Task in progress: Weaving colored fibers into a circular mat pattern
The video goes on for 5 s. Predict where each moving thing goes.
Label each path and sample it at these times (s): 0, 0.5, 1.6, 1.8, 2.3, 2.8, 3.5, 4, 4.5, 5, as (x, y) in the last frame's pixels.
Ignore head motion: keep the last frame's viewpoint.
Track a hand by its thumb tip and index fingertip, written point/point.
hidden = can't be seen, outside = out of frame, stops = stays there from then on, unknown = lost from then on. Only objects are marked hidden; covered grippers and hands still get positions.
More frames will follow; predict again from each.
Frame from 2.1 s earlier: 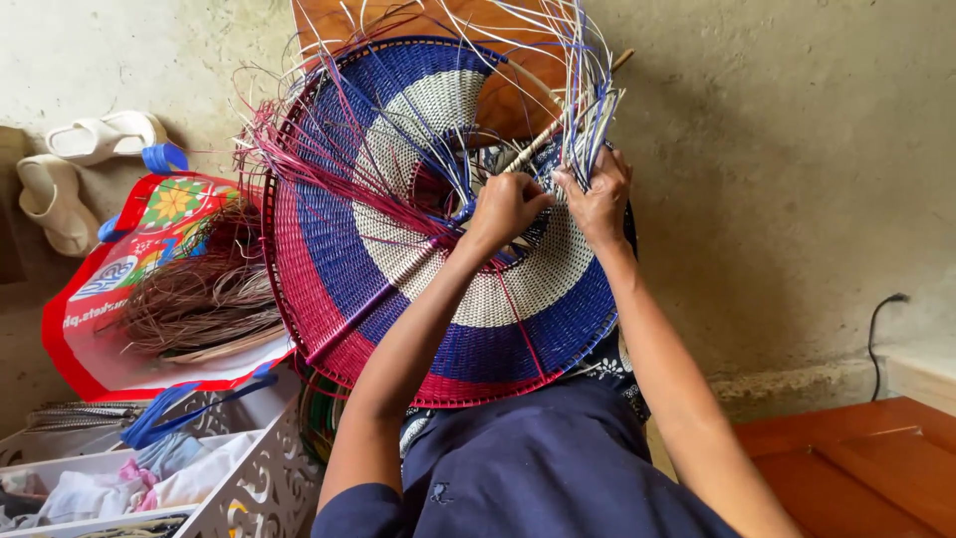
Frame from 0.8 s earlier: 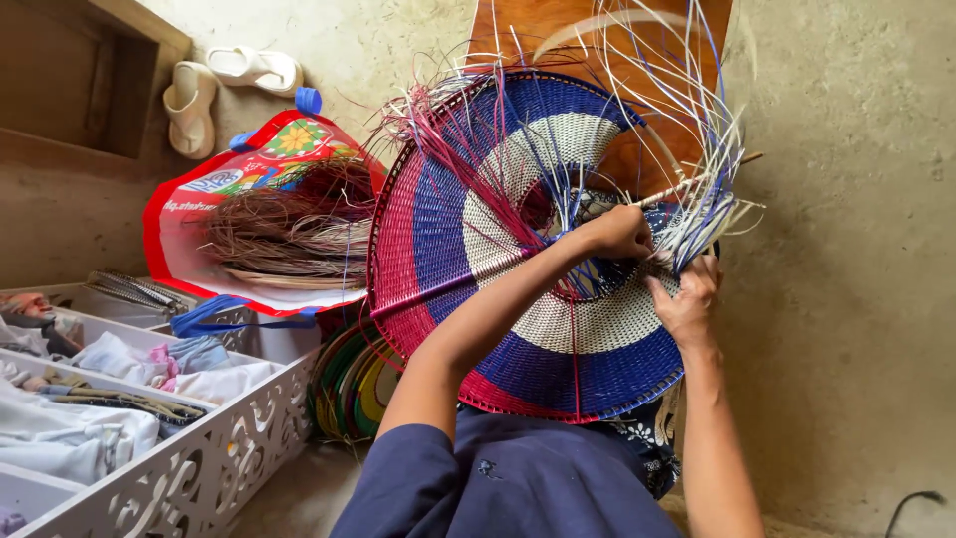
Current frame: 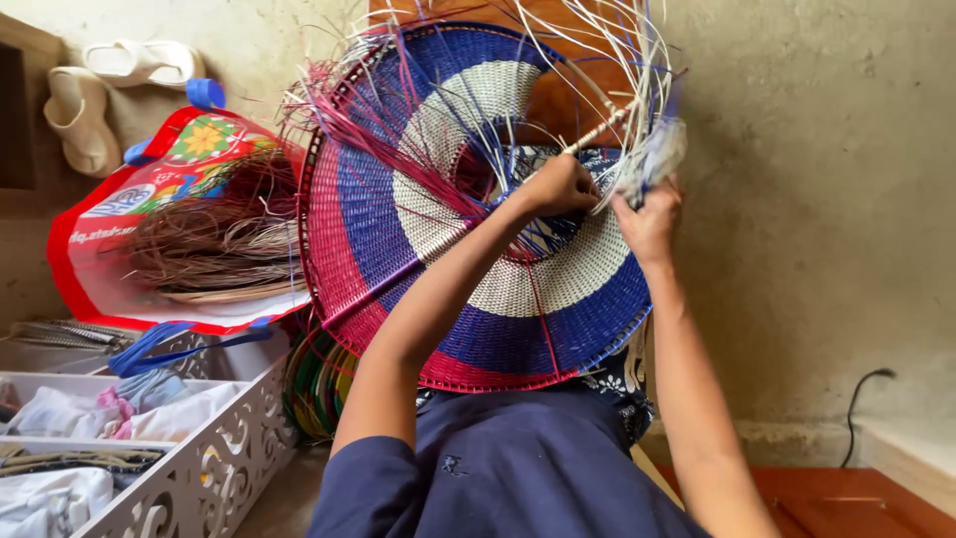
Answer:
round woven blue, cream and magenta mat: (485, 209) (485, 208) (468, 207) (469, 205) (469, 200) stops
bunch of cream and blue fibers: (648, 155) (652, 157) (635, 163) (636, 176) (635, 155) (631, 168) (631, 166) (630, 166) (636, 157) (636, 156)
left hand: (601, 200)/(598, 195) (608, 193)/(604, 192) (592, 205)/(590, 205) (595, 209)/(590, 207) (592, 211)/(584, 212) (593, 214)/(587, 216) (591, 212)/(585, 214) (593, 212)/(586, 215) stops
right hand: (612, 192)/(628, 190) (609, 207)/(619, 202) (596, 218)/(610, 207) (597, 222)/(608, 223) (611, 181)/(624, 183) (596, 221)/(610, 215) (595, 213)/(602, 213) (596, 211)/(610, 212) (604, 197)/(617, 194) (605, 193)/(617, 192)

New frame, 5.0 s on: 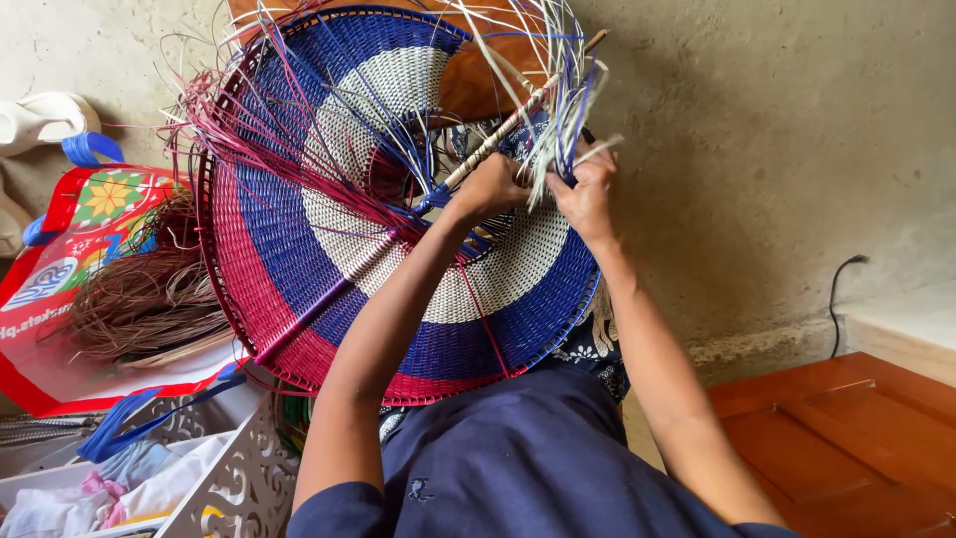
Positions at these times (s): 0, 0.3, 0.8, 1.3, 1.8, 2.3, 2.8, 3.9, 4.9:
bunch of cream and blue fibers: (562, 124) (565, 138) (571, 131) (576, 127) (581, 145) (578, 146) (576, 133) (583, 124) (584, 128)
left hand: (539, 193)/(534, 196) (538, 190)/(536, 193) (540, 187)/(528, 188) (559, 189)/(554, 183) (546, 183)/(550, 177) (553, 188)/(553, 185) (554, 186)/(547, 183) (562, 177)/(558, 167) (557, 174)/(554, 170)
right hand: (539, 171)/(551, 167) (542, 193)/(552, 187) (563, 174)/(578, 174) (564, 182)/(577, 176) (561, 200)/(568, 195) (557, 204)/(566, 198) (571, 175)/(578, 180) stops

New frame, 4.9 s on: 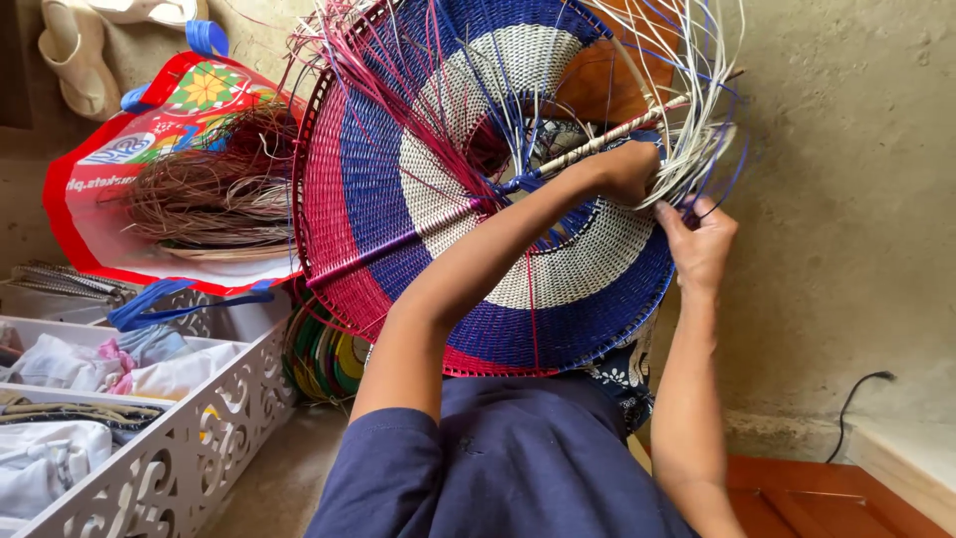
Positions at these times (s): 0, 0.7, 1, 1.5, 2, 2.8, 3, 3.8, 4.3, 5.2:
left hand: (646, 193)/(643, 188) (632, 203)/(632, 198) (637, 186)/(636, 187) (637, 196)/(634, 189) (641, 202)/(637, 188) (646, 202)/(636, 187) (639, 196)/(628, 186) (638, 195)/(633, 192) (651, 218)/(638, 187) (642, 216)/(633, 201)
right hand: (662, 201)/(672, 209) (674, 178)/(683, 182) (656, 197)/(664, 199) (665, 190)/(664, 194) (664, 187)/(680, 192) (659, 190)/(660, 193) (665, 188)/(666, 190) (655, 216)/(659, 210) (752, 165)/(763, 150) (652, 209)/(658, 200)

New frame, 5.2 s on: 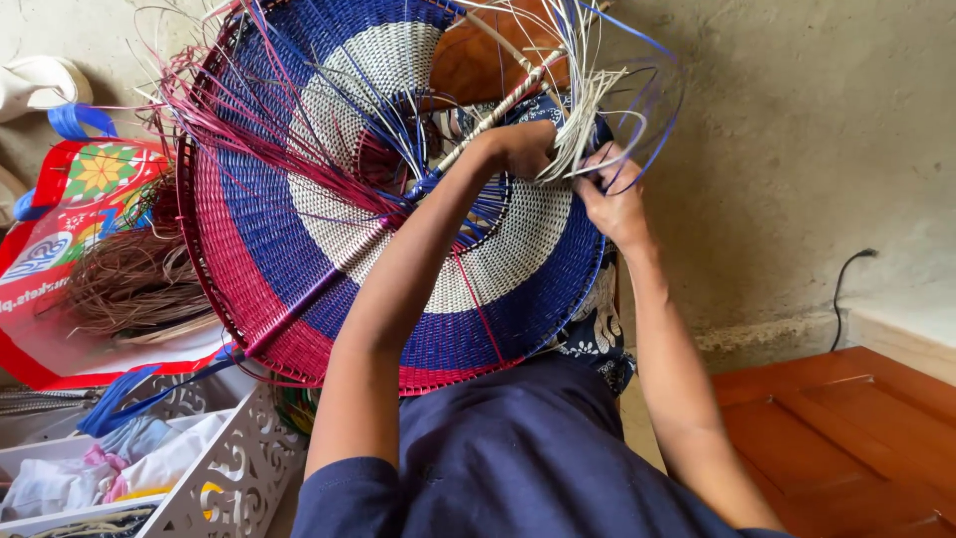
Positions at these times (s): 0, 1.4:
left hand: (567, 187)/(557, 173) (554, 170)/(543, 170)

